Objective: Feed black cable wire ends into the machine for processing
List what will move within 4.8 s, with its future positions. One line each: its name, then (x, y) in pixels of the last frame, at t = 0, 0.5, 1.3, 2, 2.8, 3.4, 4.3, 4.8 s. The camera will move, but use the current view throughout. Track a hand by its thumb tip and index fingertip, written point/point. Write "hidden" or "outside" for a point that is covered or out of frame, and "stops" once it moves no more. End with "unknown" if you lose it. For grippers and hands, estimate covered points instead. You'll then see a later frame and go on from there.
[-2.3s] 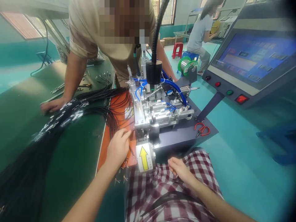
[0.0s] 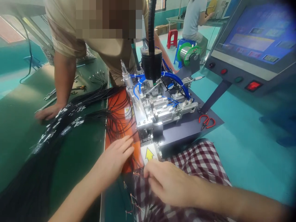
black cable with stripped wire ends: (136, 162) (129, 169) (143, 151) (152, 144) (149, 141) (147, 146) stops
left hand: (122, 155)/(136, 150) (89, 182)/(102, 177) (142, 153)/(146, 146) (153, 146)/(152, 146) (148, 142)/(149, 143) (148, 141)/(146, 149) stops
right hand: (154, 180)/(147, 179) (145, 194)/(134, 185) (152, 154)/(153, 151) (154, 143)/(156, 144) (151, 142)/(154, 145) (150, 148)/(153, 153) (151, 144)/(151, 146) (148, 143)/(151, 145)

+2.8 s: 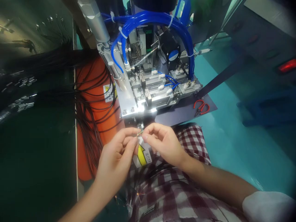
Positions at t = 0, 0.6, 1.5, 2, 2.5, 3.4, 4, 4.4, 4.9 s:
black cable with stripped wire ends: (137, 135) (136, 141) (136, 140) (136, 140) (137, 140) (139, 143) (140, 148) (140, 142) (137, 140)
left hand: (137, 138)/(138, 137) (136, 136)/(134, 144) (136, 136)/(136, 144) (136, 136)/(135, 144) (137, 136)/(135, 146) (141, 141)/(138, 148) (141, 148)/(135, 151) (143, 143)/(138, 148) (138, 134)/(134, 148)
right hand: (140, 137)/(144, 140) (140, 145)/(143, 151) (141, 140)/(141, 142) (136, 141)/(141, 141) (143, 138)/(144, 135) (139, 143)/(148, 146) (140, 154)/(146, 155) (142, 142)/(146, 143) (137, 139)/(142, 139)

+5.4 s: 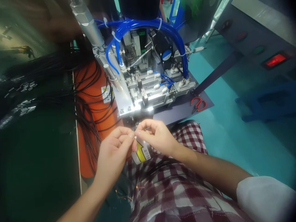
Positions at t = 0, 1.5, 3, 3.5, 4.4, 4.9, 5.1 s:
black cable with stripped wire ends: (134, 137) (134, 137) (135, 137) (135, 137) (139, 130) (137, 130) (137, 127)
left hand: (135, 132)/(132, 140) (134, 133)/(132, 139) (135, 134)/(132, 141) (133, 132)/(132, 140) (142, 132)/(139, 133) (136, 133)/(135, 129) (134, 132)/(139, 130)
right hand: (132, 134)/(139, 135) (136, 134)/(138, 137) (134, 139)/(140, 139) (136, 137)/(141, 139) (141, 132)/(144, 135) (143, 126)/(145, 129) (143, 124)/(144, 127)

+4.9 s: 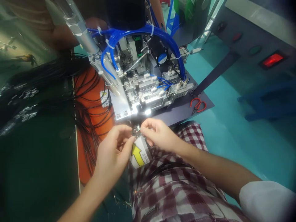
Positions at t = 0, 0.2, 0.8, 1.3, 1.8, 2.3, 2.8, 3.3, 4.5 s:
left hand: (133, 137)/(132, 134) (131, 136)/(136, 134) (129, 135)/(136, 130) (130, 135)/(136, 130) (128, 134)/(134, 131) stops

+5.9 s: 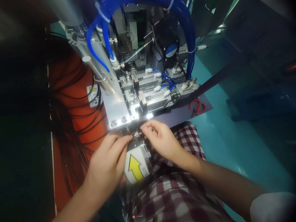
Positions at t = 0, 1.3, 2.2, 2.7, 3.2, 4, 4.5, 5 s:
black cable with stripped wire ends: (133, 137) (133, 138) (133, 138) (123, 143) (115, 148) (113, 151) (106, 138) (99, 134)
left hand: (125, 144)/(132, 138) (119, 146)/(130, 141) (117, 146)/(128, 138) (112, 150)/(117, 144) (93, 155)/(105, 148) (93, 167)/(108, 150) (95, 166)/(104, 145) (92, 157)/(99, 136)
right hand: (142, 128)/(141, 134) (140, 130)/(144, 137) (140, 129)/(143, 137) (138, 129)/(141, 135) (140, 130)/(144, 137) (173, 142)/(170, 146) (169, 146)/(167, 151) (173, 158)/(174, 162)

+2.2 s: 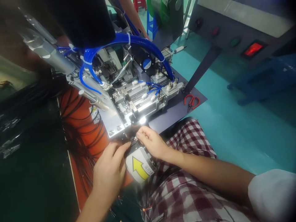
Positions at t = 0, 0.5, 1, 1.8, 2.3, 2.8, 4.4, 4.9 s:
black cable with stripped wire ends: (131, 142) (124, 148) (118, 153) (117, 156) (110, 146) (103, 145) (95, 150) hidden
black cable with stripped wire ends: hidden hidden hidden hidden hidden hidden (101, 187) (101, 161)
left hand: (120, 152)/(128, 144) (116, 155)/(120, 150) (102, 163)/(111, 155) (104, 172)/(114, 156) (105, 172)/(110, 153) (102, 165)/(105, 147) (93, 163)/(90, 173) (58, 125)/(50, 123)
right hand: (137, 134)/(142, 140) (136, 134)/(140, 139) (137, 134)/(142, 140) (170, 139)/(170, 144) (169, 144)/(170, 149) (172, 153)/(175, 158) (115, 198)/(112, 200) (115, 190)/(119, 183)

